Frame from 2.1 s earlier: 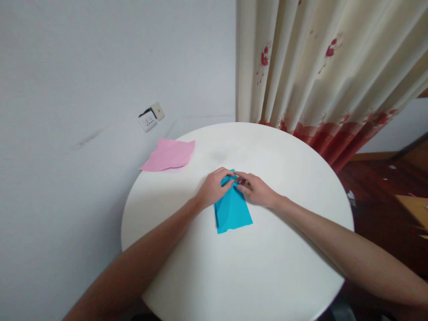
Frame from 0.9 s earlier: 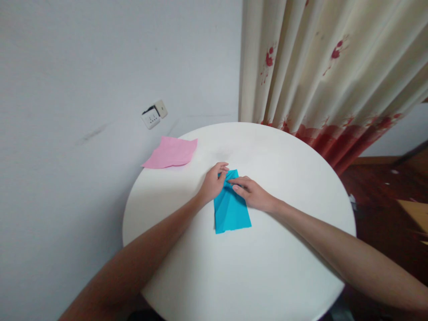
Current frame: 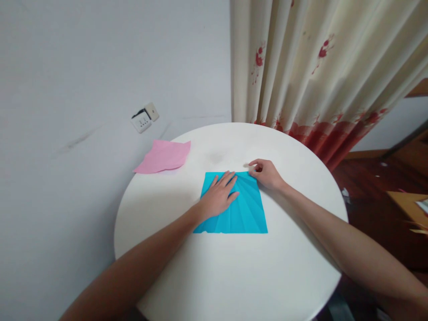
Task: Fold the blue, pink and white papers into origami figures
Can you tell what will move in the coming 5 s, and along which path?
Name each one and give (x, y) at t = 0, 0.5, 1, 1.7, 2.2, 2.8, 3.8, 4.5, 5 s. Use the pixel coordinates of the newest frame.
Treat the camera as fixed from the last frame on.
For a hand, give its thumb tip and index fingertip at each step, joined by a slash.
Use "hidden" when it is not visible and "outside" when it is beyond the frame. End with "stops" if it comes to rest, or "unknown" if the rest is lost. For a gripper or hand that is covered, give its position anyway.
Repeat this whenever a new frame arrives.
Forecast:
right hand: (249, 172)/(248, 167) (241, 185)/(234, 172) (234, 186)/(233, 172) stops

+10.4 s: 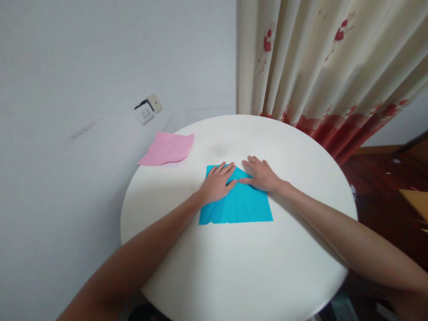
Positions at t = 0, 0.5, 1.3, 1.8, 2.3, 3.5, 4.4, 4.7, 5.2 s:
right hand: (238, 180)/(242, 163) (254, 185)/(251, 161) (242, 178)/(246, 163) (237, 179)/(240, 162) (240, 172)/(241, 161) stops

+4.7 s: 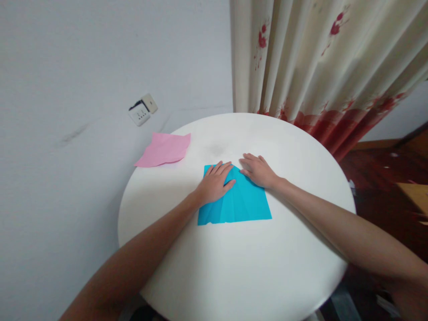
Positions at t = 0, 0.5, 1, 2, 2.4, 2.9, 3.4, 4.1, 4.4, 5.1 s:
right hand: (241, 170)/(239, 162) (241, 171)/(239, 162) (236, 178)/(239, 161) unknown

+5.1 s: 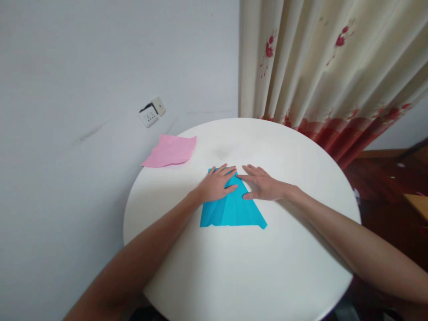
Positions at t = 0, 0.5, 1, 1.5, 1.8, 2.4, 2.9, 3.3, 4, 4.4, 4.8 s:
left hand: (237, 187)/(240, 171) (239, 191)/(239, 170) (239, 191)/(238, 171) (239, 193)/(238, 169) (239, 195)/(235, 168) (240, 196)/(234, 166) (239, 196)/(233, 166) (239, 197)/(237, 171) (242, 189)/(237, 167) (241, 191)/(236, 166) unknown
right hand: (242, 200)/(237, 175) (239, 186)/(240, 167) (264, 232)/(243, 180) (248, 211)/(245, 167) (242, 196)/(247, 162) (231, 169)/(243, 145) (234, 174)/(242, 149) (241, 192)/(244, 162) (237, 186)/(243, 160) (249, 206)/(243, 168) (263, 228)/(241, 182)

